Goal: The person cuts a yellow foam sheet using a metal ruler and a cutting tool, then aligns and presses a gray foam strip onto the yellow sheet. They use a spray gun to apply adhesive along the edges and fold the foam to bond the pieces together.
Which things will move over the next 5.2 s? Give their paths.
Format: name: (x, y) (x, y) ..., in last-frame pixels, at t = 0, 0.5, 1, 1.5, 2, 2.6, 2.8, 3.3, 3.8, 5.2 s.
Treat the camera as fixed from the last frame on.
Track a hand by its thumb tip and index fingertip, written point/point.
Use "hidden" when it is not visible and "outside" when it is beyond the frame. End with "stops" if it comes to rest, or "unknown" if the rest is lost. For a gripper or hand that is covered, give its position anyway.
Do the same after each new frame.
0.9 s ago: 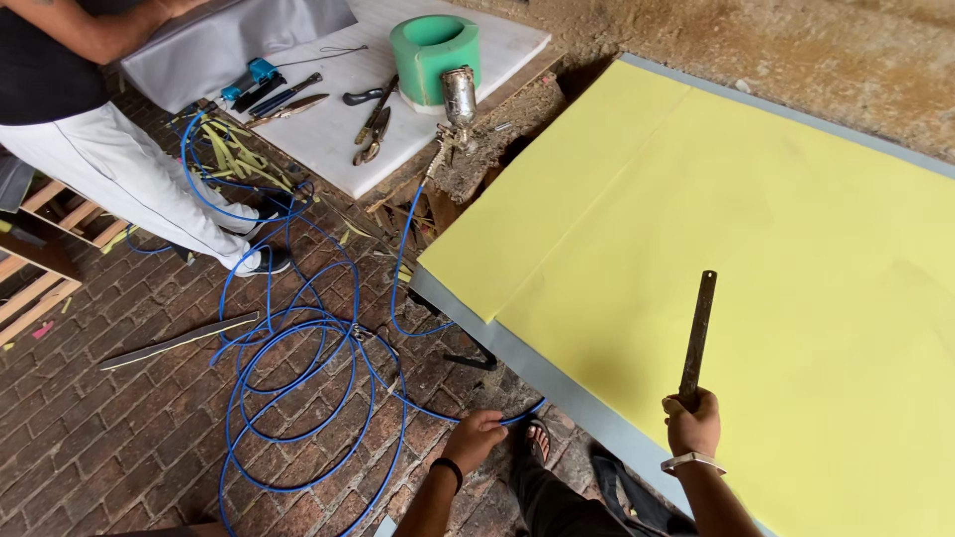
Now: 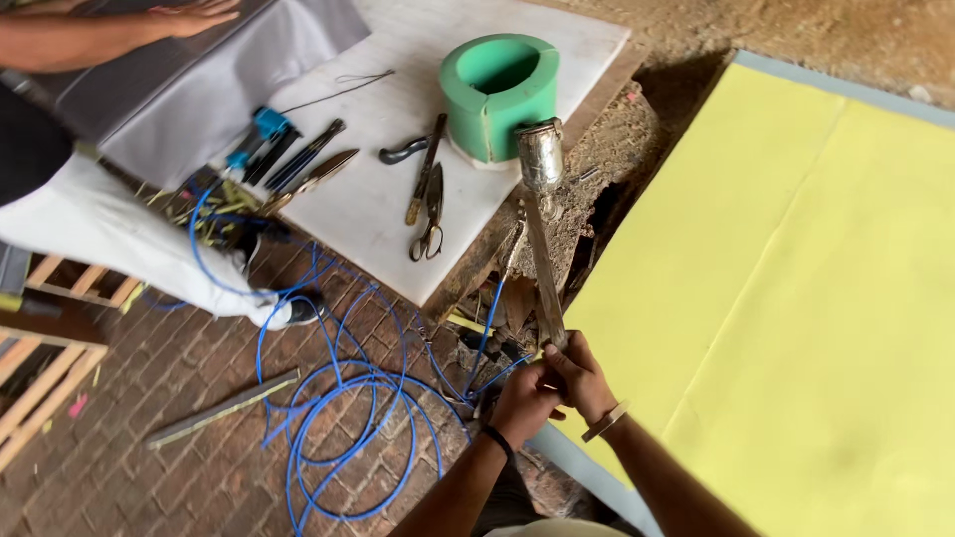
metal ruler: (543, 272) (483, 212) (470, 247) (449, 179) stops
metal spray gun: (539, 176) (539, 176) (533, 192) (483, 232) (461, 234) (476, 246) (477, 251) (480, 265) (494, 287) (591, 329)
round spray gun cup lid: (537, 128) (537, 128) (524, 147) (490, 194) (447, 183) (465, 199) (466, 207) (469, 225) (470, 223) (511, 207)
blue air hose: (358, 425) (371, 372) (371, 372) (379, 348) (356, 321) (356, 321) (356, 321) (356, 321) (356, 321) (397, 349)
left hand: (563, 390)/(566, 378) (480, 293)/(484, 291) (475, 312)/(467, 303) (465, 241)/(525, 162) (452, 276)/(543, 219) (479, 279)/(532, 215) (477, 283)/(531, 221) (472, 300)/(525, 228) (473, 290)/(528, 242) (498, 198)/(508, 219)
right hand: (552, 350)/(554, 352) (524, 282)/(554, 277) (545, 274)/(572, 247) (507, 328)/(517, 309) (513, 354)/(525, 326) (514, 352)/(535, 320) (513, 355)/(532, 323) (513, 364)/(534, 333) (512, 365)/(532, 335) (577, 404)/(612, 387)

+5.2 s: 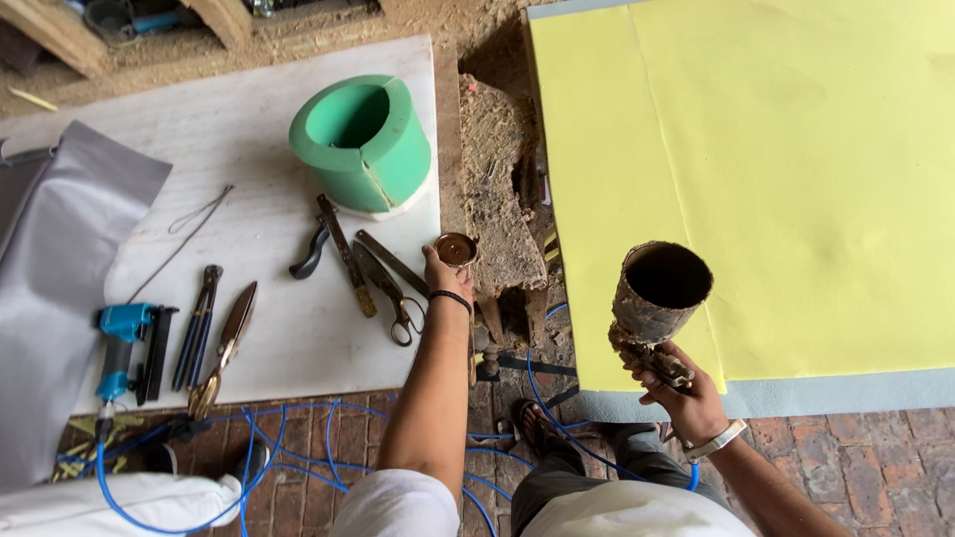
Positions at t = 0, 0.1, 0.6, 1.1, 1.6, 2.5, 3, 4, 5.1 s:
metal spray gun: (654, 310) (658, 302) (564, 298) outside outside outside outside hidden outside
blue air hose: (485, 462) (483, 474) outside outside outside outside outside outside hidden
left hand: (429, 248)/(444, 260) (438, 254)/(449, 261) (437, 458)/(441, 440) outside outside outside outside unknown
right hand: (649, 375)/(657, 338) (649, 367)/(656, 331) (591, 369)/(580, 331) outside outside outside outside unknown

